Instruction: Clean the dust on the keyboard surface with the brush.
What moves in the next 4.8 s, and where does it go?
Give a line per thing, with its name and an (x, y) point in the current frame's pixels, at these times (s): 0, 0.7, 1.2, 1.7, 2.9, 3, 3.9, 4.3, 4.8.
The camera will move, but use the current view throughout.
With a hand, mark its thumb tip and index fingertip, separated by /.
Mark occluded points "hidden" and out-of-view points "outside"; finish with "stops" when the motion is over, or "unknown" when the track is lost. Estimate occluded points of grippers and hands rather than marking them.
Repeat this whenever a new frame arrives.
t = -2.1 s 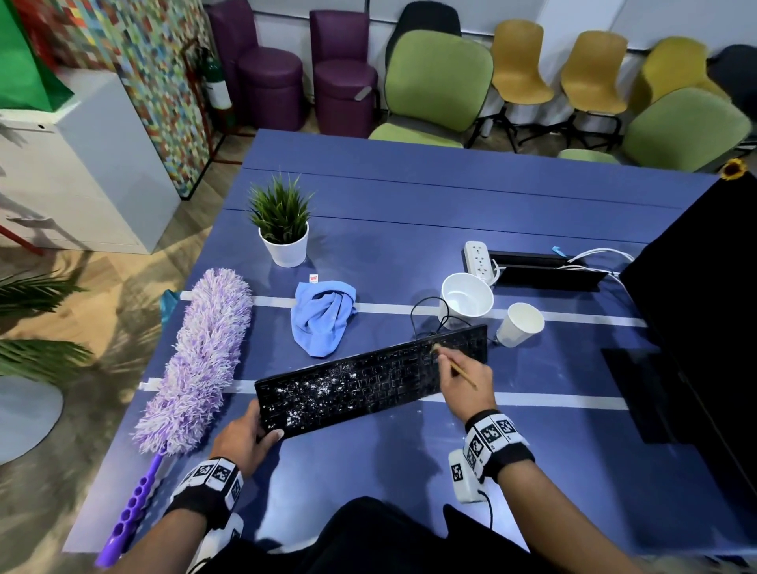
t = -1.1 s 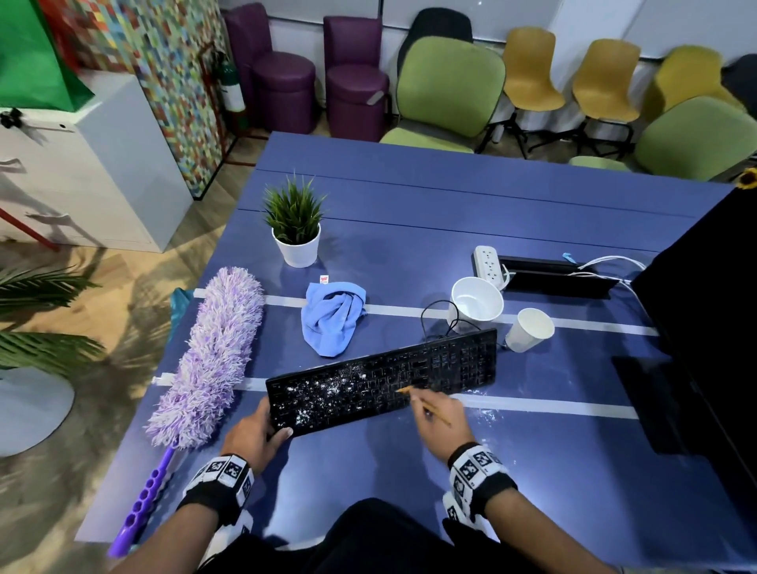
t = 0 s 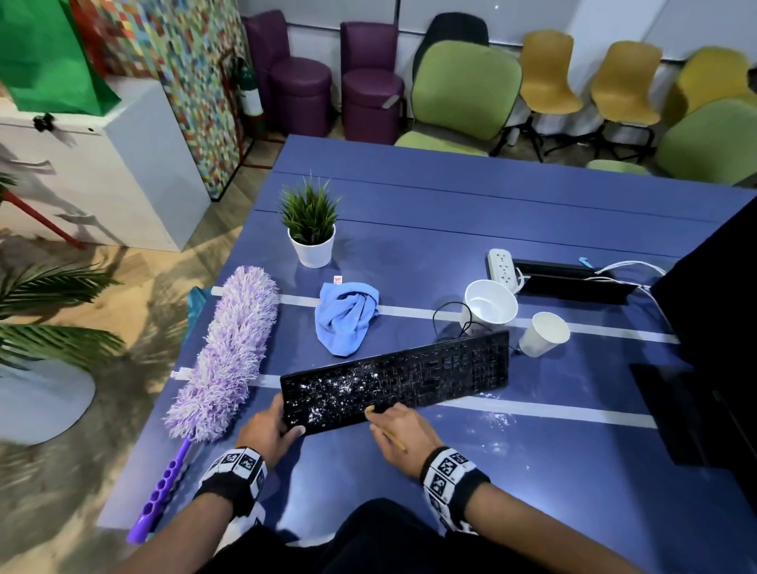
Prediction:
small wooden brush: (386, 431) (376, 428) (391, 413) (417, 401) (386, 381) (393, 378) (400, 401) (405, 403) (395, 406)
right hand: (376, 425)/(369, 421) (365, 420)/(359, 418) (379, 410)/(372, 409) (405, 398)/(396, 395) (378, 374)/(370, 369) (386, 373)/(378, 369) (391, 396)/(380, 390) (394, 397)/(382, 391) (384, 403)/(371, 393)

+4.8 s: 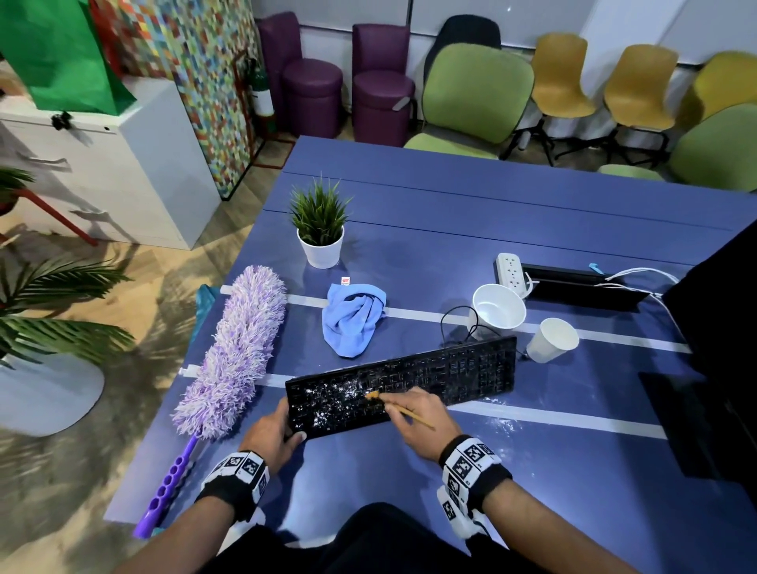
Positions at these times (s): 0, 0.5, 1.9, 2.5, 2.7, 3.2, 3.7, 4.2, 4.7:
small wooden brush: (401, 409) (408, 393) (404, 425) (410, 417) (399, 421) (374, 429) (352, 435) (311, 445) (348, 429)
right hand: (390, 406)/(377, 396) (398, 389)/(388, 383) (389, 422)/(377, 416) (400, 412)/(387, 405) (391, 414)/(378, 406) (363, 424)/(351, 418) (342, 426)/(330, 421) (304, 440)/(296, 437) (337, 429)/(330, 423)

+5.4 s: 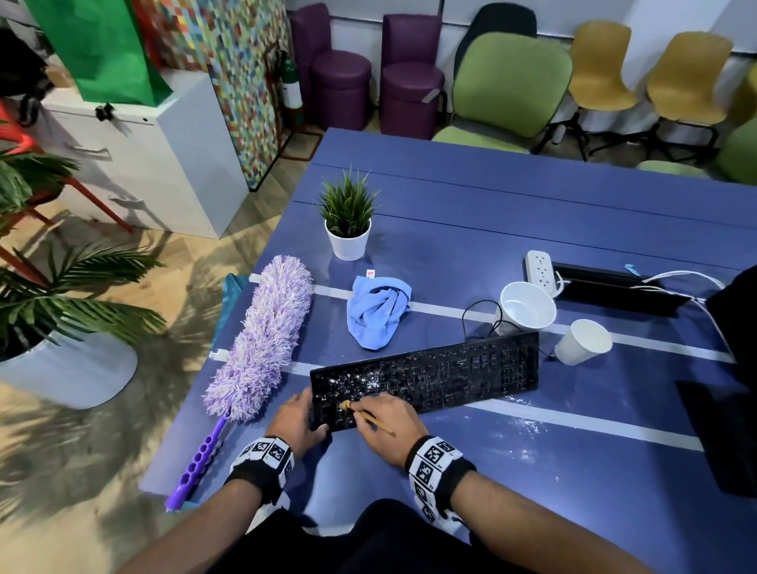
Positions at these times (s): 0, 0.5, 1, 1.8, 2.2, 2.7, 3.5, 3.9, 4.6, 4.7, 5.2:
black keyboard: (426, 381) (426, 380) (427, 381) (426, 380) (425, 381) (425, 381) (425, 381) (425, 381) (424, 390) (423, 397) (422, 405)
small wooden brush: (367, 418) (366, 411) (370, 430) (345, 433) (377, 433) (362, 439) (399, 414) (411, 402) (396, 396) stops
left hand: (328, 427)/(319, 395) (328, 426)/(318, 390) (328, 426)/(318, 396) (329, 427)/(317, 399) (328, 427)/(317, 397) (327, 428)/(317, 397) (329, 428)/(318, 395) (328, 428)/(319, 397) (325, 442)/(327, 402) (322, 448)/(326, 404) (314, 458)/(324, 432)
right hand: (357, 414)/(354, 413) (359, 409)/(353, 410) (366, 428)/(362, 428) (341, 429)/(334, 423) (370, 429)/(360, 424) (358, 432)/(350, 429) (395, 412)/(386, 412) (405, 395)/(410, 413) (383, 395)/(380, 403) (385, 402)/(382, 408) (382, 402)/(383, 412)

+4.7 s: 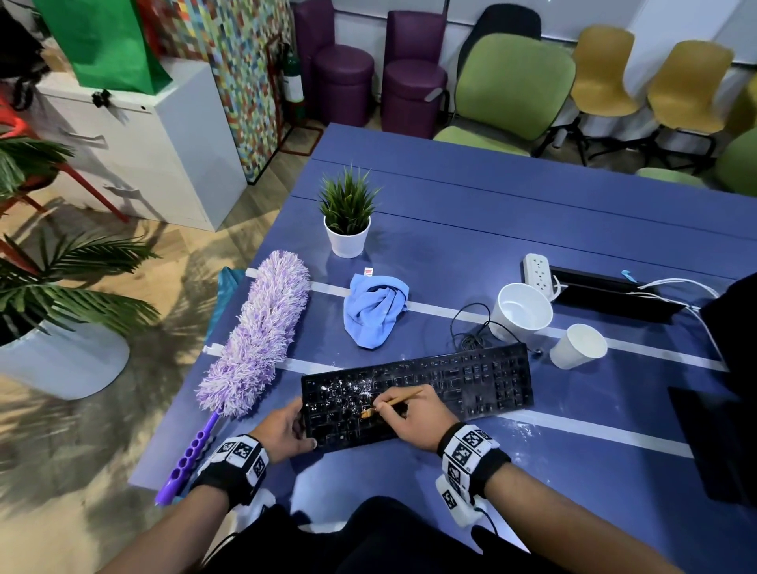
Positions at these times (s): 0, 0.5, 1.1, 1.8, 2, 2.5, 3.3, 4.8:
small wooden brush: (393, 401) (388, 400) (371, 373) (356, 372) (358, 371) (342, 374) (332, 374) (302, 386)
left hand: (315, 445)/(320, 401) (307, 456)/(317, 430) (310, 422)/(316, 437) (314, 419)/(317, 444) (314, 418)/(318, 441) (321, 427)/(317, 439) stops
right hand: (380, 402)/(376, 407) (377, 401)/(377, 411) (361, 374)/(362, 386) (347, 373)/(352, 385) (349, 373)/(353, 385) (331, 376)/(341, 390) (323, 374)/(329, 388) (293, 392)/(300, 403)

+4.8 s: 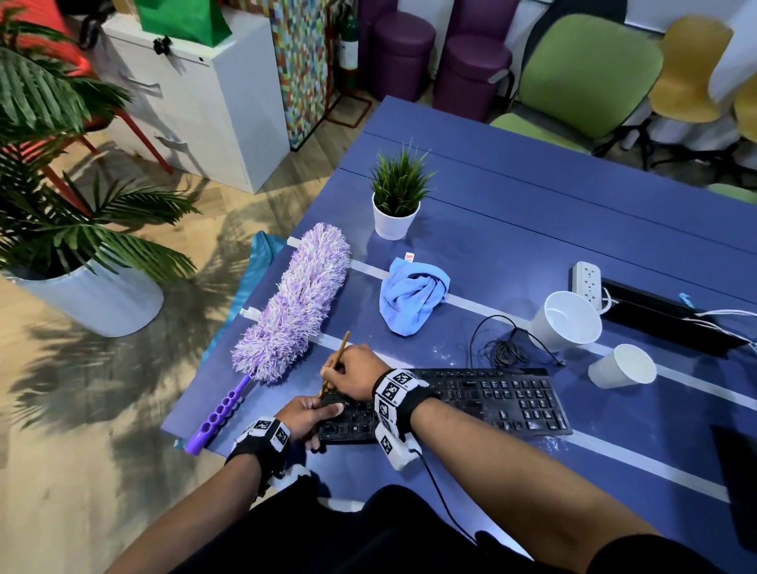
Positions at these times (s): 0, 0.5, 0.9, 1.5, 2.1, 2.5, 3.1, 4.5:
small wooden brush: (335, 365) (368, 351) (390, 355) (400, 356) (410, 350) (407, 350) (404, 358) (367, 354)
left hand: (344, 408)/(340, 419) (346, 408)/(339, 413) (350, 410)/(341, 410) (344, 410)/(342, 413) (344, 409)/(341, 414) (345, 410)/(341, 413) (345, 408)/(340, 413) (318, 397)/(327, 421)
right hand: (326, 369)/(331, 380) (360, 353)/(371, 369) (381, 356)/(385, 369) (393, 355)/(401, 371) (399, 353)/(400, 365) (397, 353)/(403, 366) (395, 359)/(395, 370) (358, 351)/(365, 373)

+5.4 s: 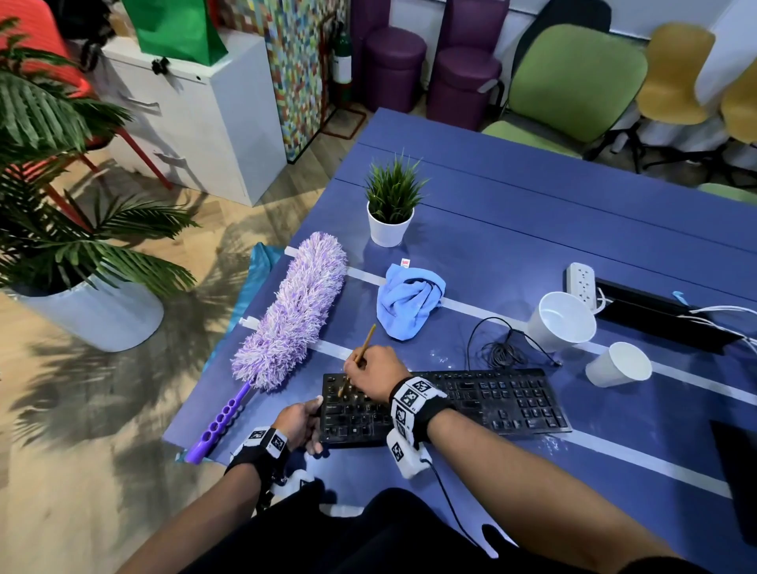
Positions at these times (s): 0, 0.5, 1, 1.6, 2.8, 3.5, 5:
small wooden brush: (357, 360) (360, 380) (357, 409) (365, 398) (433, 405) (447, 391) (525, 390)
left hand: (319, 401)/(326, 427) (325, 399)/(333, 428) (328, 396)/(337, 416) (328, 395)/(336, 415) (337, 409)/(340, 410) (349, 400)/(349, 386) (339, 412)/(346, 398)
right hand: (347, 361)/(354, 377) (351, 386)/(353, 393) (346, 416)/(347, 420) (354, 402)/(355, 409) (416, 405)/(419, 416) (436, 390)/(436, 407) (510, 385)/(507, 400)

